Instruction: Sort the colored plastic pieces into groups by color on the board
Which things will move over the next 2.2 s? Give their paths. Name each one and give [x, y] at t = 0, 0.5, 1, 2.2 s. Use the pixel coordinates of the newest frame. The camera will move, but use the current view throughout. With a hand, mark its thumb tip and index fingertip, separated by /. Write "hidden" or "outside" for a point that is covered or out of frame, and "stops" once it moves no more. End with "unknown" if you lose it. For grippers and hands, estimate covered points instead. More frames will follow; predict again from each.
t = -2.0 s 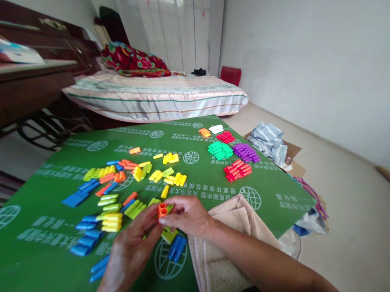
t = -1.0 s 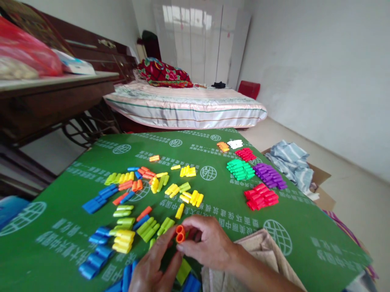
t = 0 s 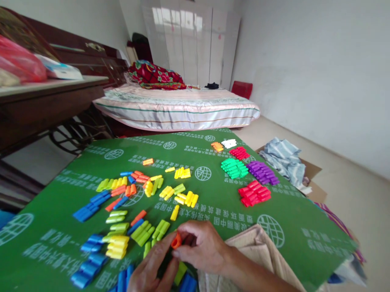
orange double-tube plastic piece: [176, 240] [188, 244] [200, 251] [182, 262]
right hand: [174, 256]/[176, 250] [182, 260]/[184, 250] [194, 268]/[196, 255] [181, 286]/[177, 270]

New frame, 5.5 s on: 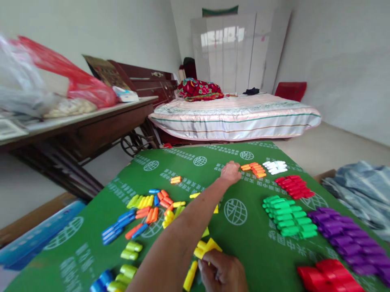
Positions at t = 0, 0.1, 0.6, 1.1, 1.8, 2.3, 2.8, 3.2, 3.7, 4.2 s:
orange plastic piece: [163, 194] [163, 194] [164, 196] [164, 198] [217, 182] [250, 173] [250, 171] [250, 171] [250, 170] [249, 174]
left hand: [241, 174]/[238, 170] [235, 178]/[232, 173] [176, 193]/[175, 188] [166, 202]/[165, 197] [217, 187]/[214, 181] [250, 178]/[246, 172] [250, 176]/[246, 171] [251, 175]/[247, 170] [251, 175]/[247, 170] [227, 186]/[226, 184]

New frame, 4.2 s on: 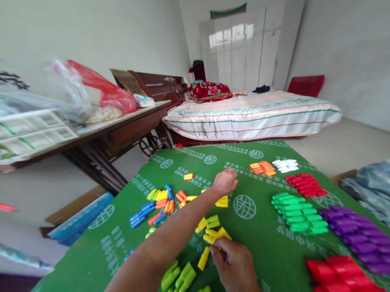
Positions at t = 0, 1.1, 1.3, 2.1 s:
orange plastic piece: [183, 194] [209, 181] [241, 180] [262, 173]
left hand: [236, 181]/[235, 180] [211, 185]/[207, 179] [242, 184]/[238, 178] [263, 179]/[258, 174]
right hand: [216, 247]/[216, 259] [215, 246]/[214, 257] [217, 246]/[213, 254] [217, 249]/[210, 252]

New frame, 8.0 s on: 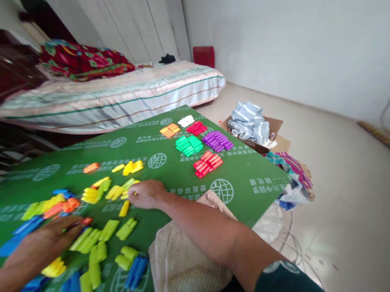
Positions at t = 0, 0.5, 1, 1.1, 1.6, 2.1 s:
long orange plastic tube: hidden [81, 232] [78, 232] [73, 235] stops
right hand: [131, 199]/[130, 202] [134, 204]/[133, 208] [135, 207]/[134, 211] [134, 208]/[134, 212] [134, 209]/[135, 214] [132, 208]/[132, 213]

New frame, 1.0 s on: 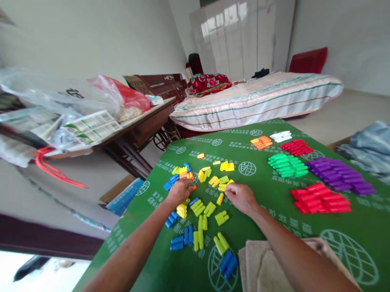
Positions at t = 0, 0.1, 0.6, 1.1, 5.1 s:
left hand: [191, 187]/[192, 188] [190, 185]/[191, 185] [202, 173]/[200, 171] [201, 168]/[197, 168] [249, 169]/[243, 165]

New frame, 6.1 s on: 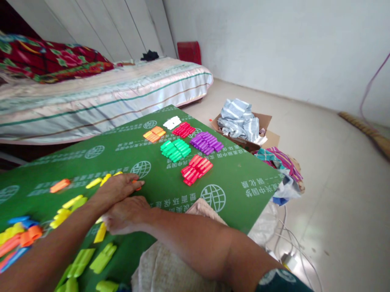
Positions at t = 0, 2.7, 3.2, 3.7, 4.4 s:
orange plastic piece: [136, 183] [146, 139] hidden hidden hidden
light orange plastic piece: [61, 186] [61, 186] [61, 186] [53, 199] [109, 159]
left hand: [143, 181]/[138, 185] [147, 140]/[144, 139] [132, 153]/[129, 151] [58, 197]/[53, 195] [114, 162]/[110, 161]

